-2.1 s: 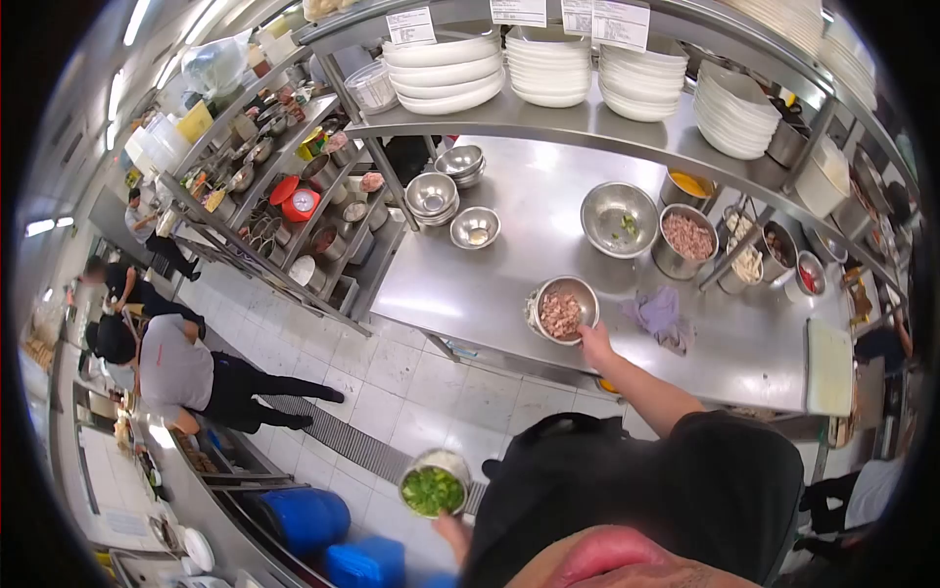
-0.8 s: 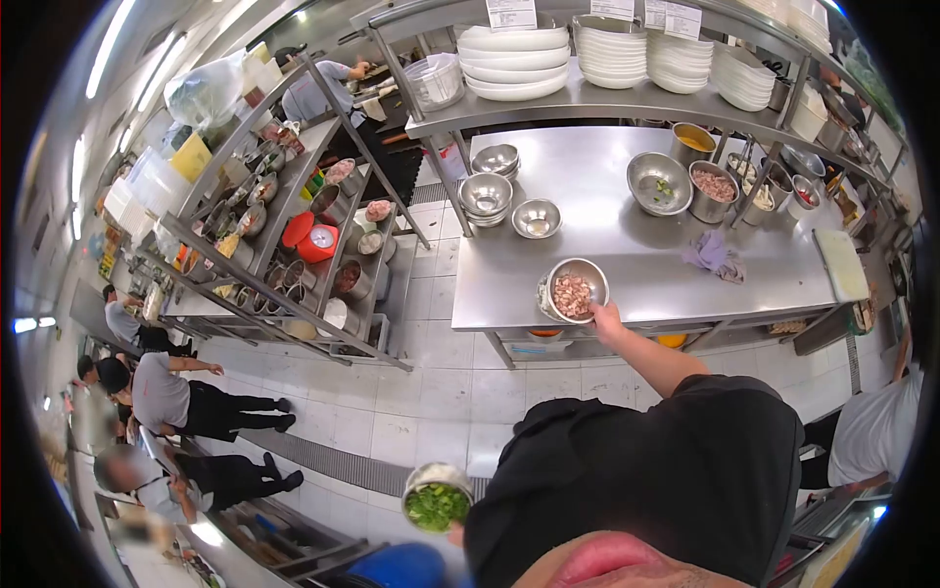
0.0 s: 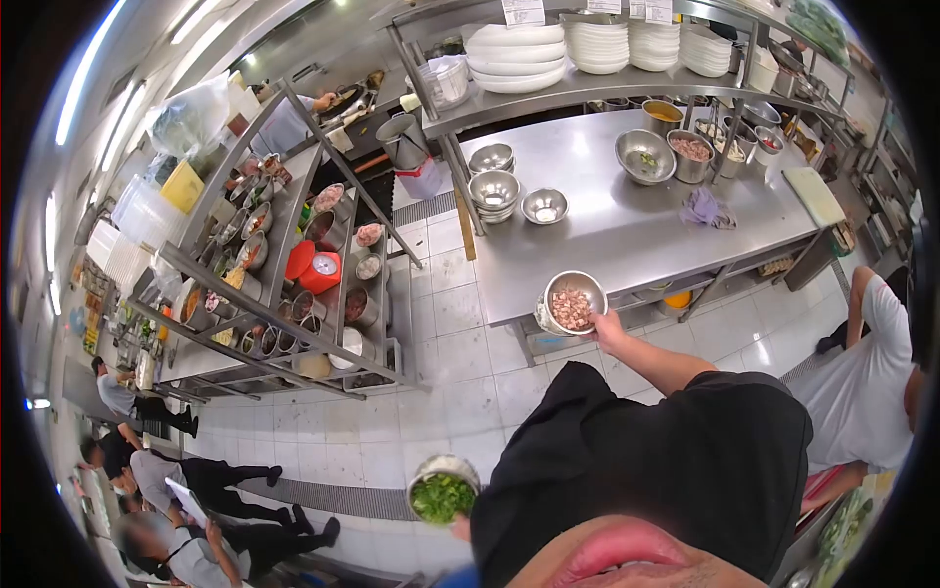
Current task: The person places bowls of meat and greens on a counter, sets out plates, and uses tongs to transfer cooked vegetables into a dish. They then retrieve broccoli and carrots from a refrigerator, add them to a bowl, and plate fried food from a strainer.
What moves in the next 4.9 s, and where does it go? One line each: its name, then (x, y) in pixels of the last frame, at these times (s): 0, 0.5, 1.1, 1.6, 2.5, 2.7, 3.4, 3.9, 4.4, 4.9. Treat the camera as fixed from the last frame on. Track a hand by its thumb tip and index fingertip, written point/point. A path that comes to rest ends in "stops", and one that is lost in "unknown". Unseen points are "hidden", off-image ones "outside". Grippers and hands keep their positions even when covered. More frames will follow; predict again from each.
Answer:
steel bowl of diced meat: (574, 303) (536, 344) (350, 410) (273, 432) (208, 375) (201, 364) (192, 325) (195, 330) (193, 323) (192, 319)
steel bowl of chopped greens: (442, 495) (405, 521) (299, 518) (271, 521) (187, 426) (180, 412) (174, 342) (170, 343) (180, 339) (176, 333)
steel bowl of white rice: (445, 466) (409, 492) (295, 493) (266, 503) (189, 412) (183, 399) (181, 335) (175, 322) stops
steel bowl of white rice: (543, 313) (497, 356) (321, 425) (259, 450) (195, 383) (190, 374) (183, 328) (181, 311) stops
left hand: (459, 506)/(459, 507) (426, 529)/(426, 528) (322, 530)/(327, 529) (294, 531)/(295, 530) (201, 440)/(201, 439) (193, 426)/(194, 427) (181, 351)/(183, 348) (177, 352)/(179, 350) (185, 347)/(188, 346) (176, 337)/(180, 333)
right hand: (588, 313)/(589, 301) (551, 355)/(553, 342) (356, 405)/(354, 394) (275, 426)/(274, 421) (209, 372)/(211, 367) (202, 363)/(204, 360) (193, 327)/(197, 324) (195, 332)/(199, 330) (192, 322)/(197, 324) (158, 296)/(151, 287)

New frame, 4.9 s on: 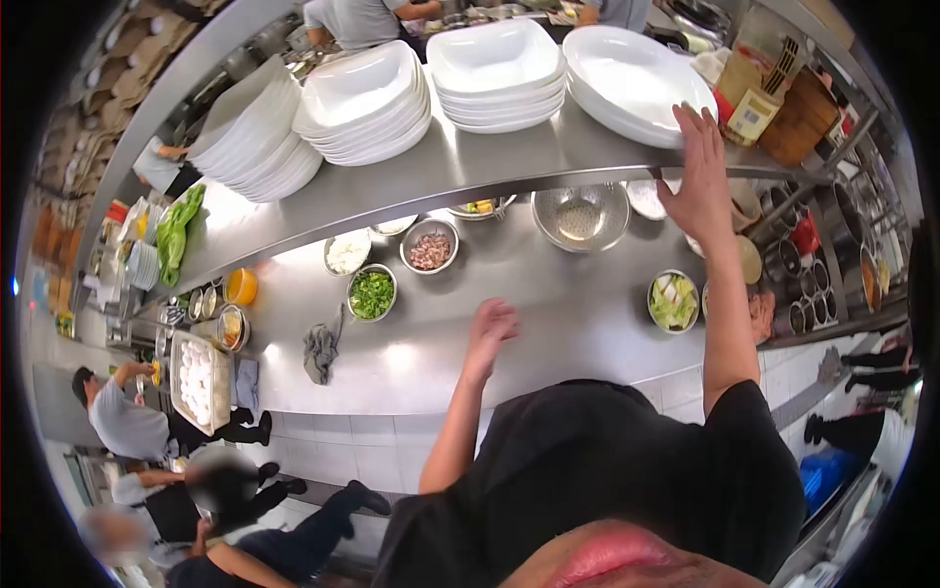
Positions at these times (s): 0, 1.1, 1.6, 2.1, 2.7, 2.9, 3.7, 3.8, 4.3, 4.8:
round white plate: (637, 81) (552, 359) (433, 373) (374, 340) (366, 330) stops
larger round white plate: (637, 91) (539, 363) (510, 308) (450, 285) (438, 278) stops
small square white dish: (495, 59) (495, 59) (495, 59) (495, 59) (495, 59) (501, 56) (585, 335) (563, 349) (510, 356) (511, 359)
left hand: (509, 314)/(504, 296) (510, 384)/(495, 360) (398, 390)/(397, 379) (361, 364)/(366, 357) (483, 174)/(475, 137) (515, 101)/(500, 81) (538, 361)/(530, 346) (538, 370)/(532, 366) (496, 393)/(498, 381) (480, 388)/(476, 380)
right hand: (670, 167)/(675, 118) (584, 333)/(579, 319) (560, 305)/(560, 289) (483, 307)/(493, 282) (584, 390)/(564, 382) (618, 374)/(609, 363) (620, 276)/(611, 261) (570, 269)/(558, 255) (498, 228)/(498, 209) (509, 216)/(504, 204)

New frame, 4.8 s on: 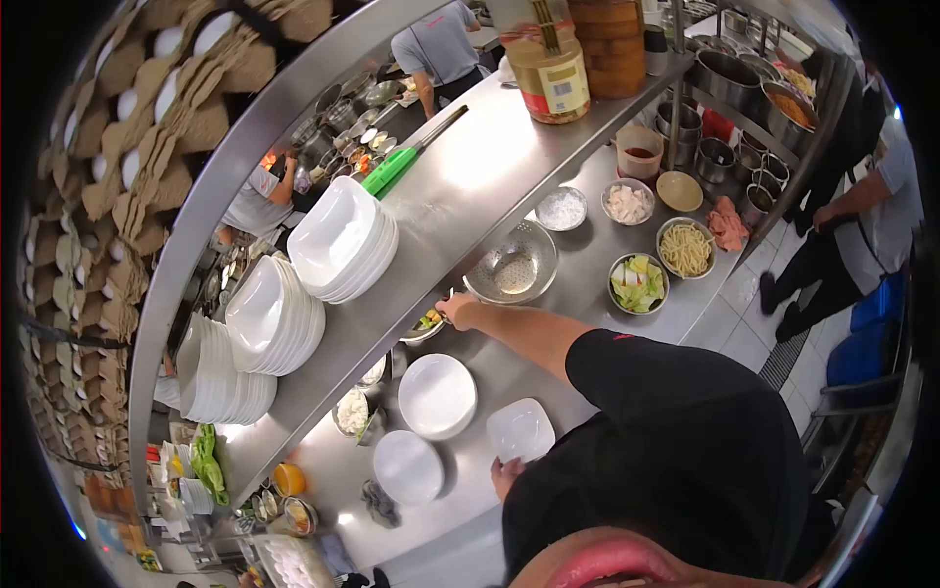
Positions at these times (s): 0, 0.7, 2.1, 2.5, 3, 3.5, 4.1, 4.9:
larger round white plate: (438, 395) (438, 395) (438, 395) (438, 395) (438, 395) (421, 413) (424, 419) (421, 405)
small square white dish: (521, 431) (551, 388) stops
perforated steel strainer: (423, 322) (471, 326) (490, 353) stops
steel drip bowl with broth: (423, 334) (468, 337) (495, 363) hidden hidden hidden hidden hidden
metal tongs: (445, 306) (485, 320) (517, 340) (523, 333) (564, 361) (525, 336) (563, 360) (489, 368)
cooked mixed vegetables: (426, 320) (473, 328) (494, 354) stops
left hand: (520, 462)/(513, 458) (558, 424)/(553, 413) (482, 402)/(480, 403) (462, 425)/(440, 428) (443, 427)/(421, 427) (439, 435)/(432, 438) (444, 421)/(434, 421) (450, 433)/(421, 436)
right hand: (453, 314)/(443, 306) (522, 333)/(505, 321) (538, 332)/(534, 318) (549, 328)/(542, 315) (591, 367)/(584, 347) (541, 326)/(538, 319) (593, 351)/(581, 339) (504, 366)/(507, 353)

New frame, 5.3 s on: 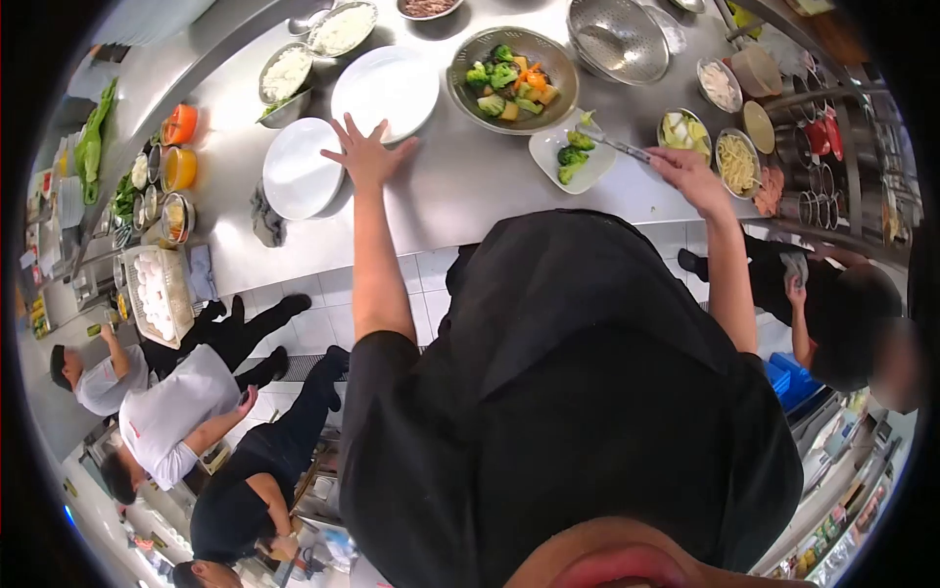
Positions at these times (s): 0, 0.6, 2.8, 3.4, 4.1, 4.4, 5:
metal tongs: (617, 144) (636, 136) (616, 152) (536, 77) (608, 98) (531, 54) (593, 138)
right hand: (652, 158)/(647, 155) (660, 148)/(661, 134) (645, 159)/(640, 153) (562, 84)/(554, 69) (637, 121)/(640, 103) (554, 57)/(554, 50) (620, 159)/(621, 135)

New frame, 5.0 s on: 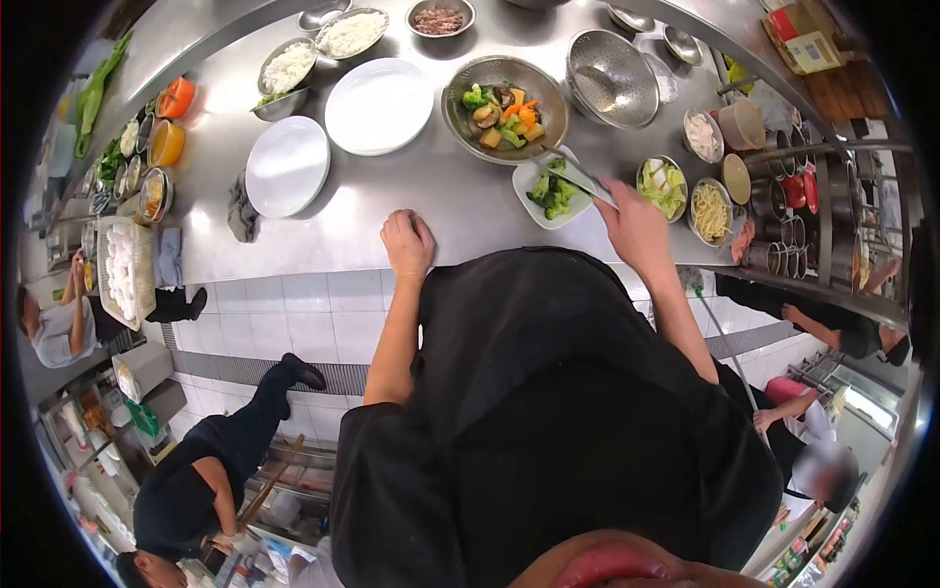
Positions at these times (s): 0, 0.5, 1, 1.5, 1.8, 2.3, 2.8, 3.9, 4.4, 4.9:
perforated steel strainer: (505, 109) (505, 109) (505, 109) (507, 109) (496, 78) (490, 86) (501, 112) stops
metal tongs: (576, 175) (582, 153) (549, 129) (596, 118) (635, 136) (617, 125) (507, 114) (500, 99) (607, 169) (585, 130)
cooked mixed vegetables: (502, 116) (502, 116) (502, 116) (503, 116) (490, 89) (482, 92) (493, 119) stops
left hand: (418, 217)/(412, 209) (416, 219)/(411, 210) (423, 210)/(417, 202) (471, 128)/(463, 128) (449, 96)/(452, 95) (451, 113)/(446, 105) (475, 141)/(471, 141) (445, 228)/(436, 216) (449, 227)/(439, 214) (461, 143)/(456, 147)
right hand: (600, 198)/(603, 174) (613, 173)/(610, 151) (569, 145)/(572, 128) (620, 141)/(620, 122) (651, 163)/(655, 147) (633, 152)/(639, 137) (527, 127)/(529, 114) (528, 116)/(523, 110) (630, 194)/(630, 174) (610, 154)/(614, 138)

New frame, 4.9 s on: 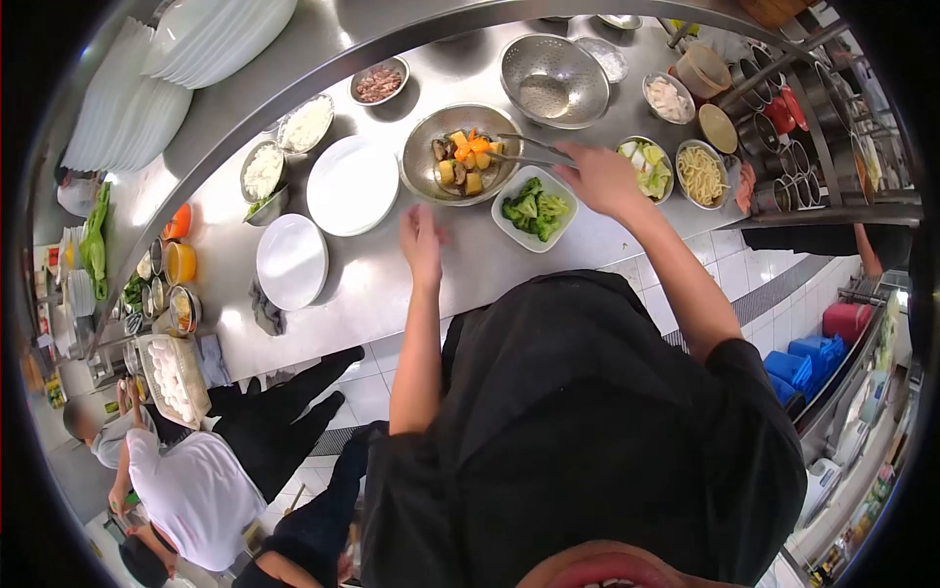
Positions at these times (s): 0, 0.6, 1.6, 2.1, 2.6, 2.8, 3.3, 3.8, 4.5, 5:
small square white dish: (535, 209) (535, 209) (535, 209) (535, 209) (535, 209) (535, 209) (535, 209) (532, 209) (539, 213) (569, 236)
perforated steel strainer: (461, 154) (496, 149) (562, 169) (557, 165) (472, 138) (453, 145) (465, 148) stops
metal tongs: (532, 151) (555, 134) (583, 203) (586, 204) (592, 208) (600, 207) (607, 212) (592, 206) (791, 159) hidden
cooked mixed vegetables: (464, 160) (481, 145) (541, 201) (547, 211) (546, 211) (546, 211) (546, 211) (542, 212) (567, 211) (600, 232)
left hand: (427, 203)/(427, 206) (444, 170)/(443, 153) (513, 185)/(510, 182) (507, 194)/(500, 202) (434, 172)/(429, 168) (425, 178)/(419, 177) (450, 226)/(441, 224) (508, 243)/(493, 224) (547, 240)/(525, 224) (549, 264)/(541, 232)
right hand: (563, 167)/(563, 147) (577, 146)/(579, 127) (603, 221)/(605, 202) (606, 220)/(608, 201) (617, 226)/(617, 210) (620, 229)/(620, 212) (630, 227)/(630, 207) (621, 224)/(617, 206) (786, 167)/(793, 169) (662, 233)/(656, 207)

